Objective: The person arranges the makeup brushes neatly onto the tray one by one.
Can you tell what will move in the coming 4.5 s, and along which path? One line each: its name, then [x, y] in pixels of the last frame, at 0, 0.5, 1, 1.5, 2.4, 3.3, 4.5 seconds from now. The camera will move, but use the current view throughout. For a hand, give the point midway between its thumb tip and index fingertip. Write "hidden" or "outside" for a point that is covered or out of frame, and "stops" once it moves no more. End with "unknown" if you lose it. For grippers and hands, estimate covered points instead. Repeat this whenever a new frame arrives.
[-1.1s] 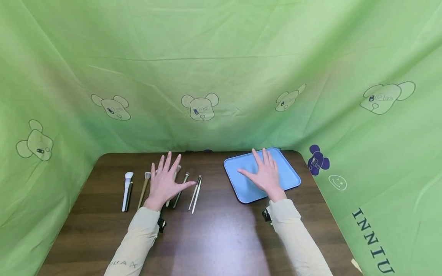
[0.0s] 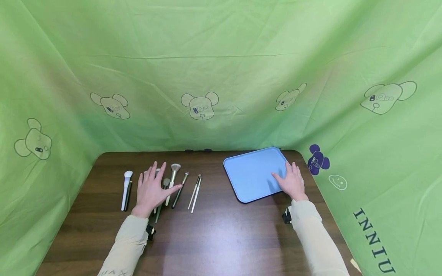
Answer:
blue tray: [261, 174] [261, 174] [261, 174] [257, 176] [244, 177] [238, 175] [238, 176]
white angled makeup brush: [126, 190] [126, 190] [126, 190] [126, 190] [126, 189] [126, 188] [134, 180]
left hand: [175, 175] [161, 183] [141, 187] [122, 193] [123, 194] [125, 197] [135, 191]
right hand: [286, 168] [298, 178] [300, 181] [300, 184] [288, 192] [281, 188] [281, 188]

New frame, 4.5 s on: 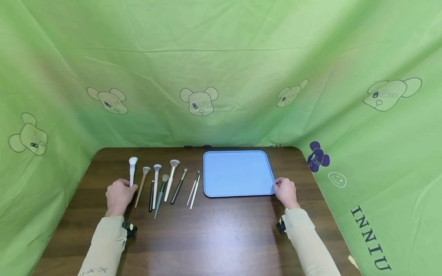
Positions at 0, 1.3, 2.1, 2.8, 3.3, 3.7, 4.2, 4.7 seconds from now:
white angled makeup brush: [132, 177] [170, 167] [191, 165] [209, 170] [210, 173] stops
left hand: [134, 188] [173, 176] [195, 174] [212, 178] [213, 182] [211, 181] [211, 180] [216, 175]

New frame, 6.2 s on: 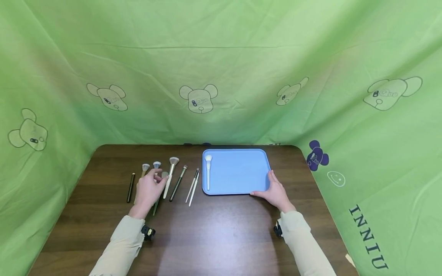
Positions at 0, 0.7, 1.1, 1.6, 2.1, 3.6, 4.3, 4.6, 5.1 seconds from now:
slim black makeup brush: [131, 188] [131, 188] [131, 188] [131, 188] [130, 186] [131, 175] [156, 166] [167, 163] [183, 160]
left hand: [167, 174] [146, 178] [135, 182] [130, 187] [130, 192] [134, 182] [158, 172] [169, 170] [187, 167]

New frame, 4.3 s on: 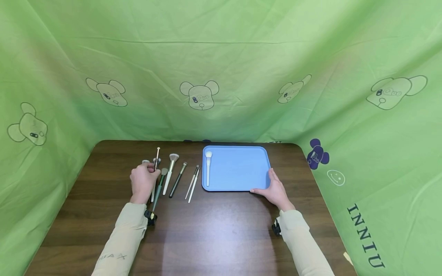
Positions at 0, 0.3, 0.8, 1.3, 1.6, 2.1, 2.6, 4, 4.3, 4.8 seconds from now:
slim black makeup brush: [156, 163] [167, 160] [183, 157] [194, 159] [200, 159] [208, 162] [214, 165] [214, 168] stops
left hand: [158, 169] [169, 167] [186, 164] [198, 165] [203, 165] [212, 166] [218, 172] stops

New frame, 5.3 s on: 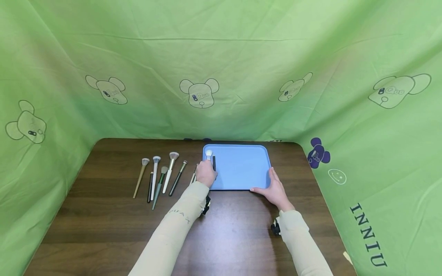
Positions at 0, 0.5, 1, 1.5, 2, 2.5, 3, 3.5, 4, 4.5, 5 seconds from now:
left hand: [218, 173] [219, 172] [219, 163] [214, 162] [206, 161] [187, 163] [168, 165] [151, 170] [142, 177] [142, 182] [141, 182]

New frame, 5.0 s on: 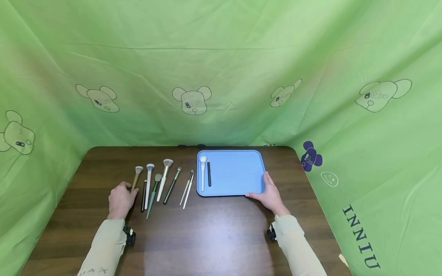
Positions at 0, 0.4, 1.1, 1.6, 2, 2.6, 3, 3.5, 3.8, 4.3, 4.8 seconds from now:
gold-handled makeup brush: [134, 186] [133, 185] [132, 182] [131, 176] [136, 173] [148, 167] [158, 166] [169, 166] [176, 165] [187, 163] [197, 164]
left hand: [135, 190] [134, 190] [135, 189] [134, 181] [139, 176] [151, 171] [162, 170] [172, 168] [180, 167] [191, 165] [202, 165]

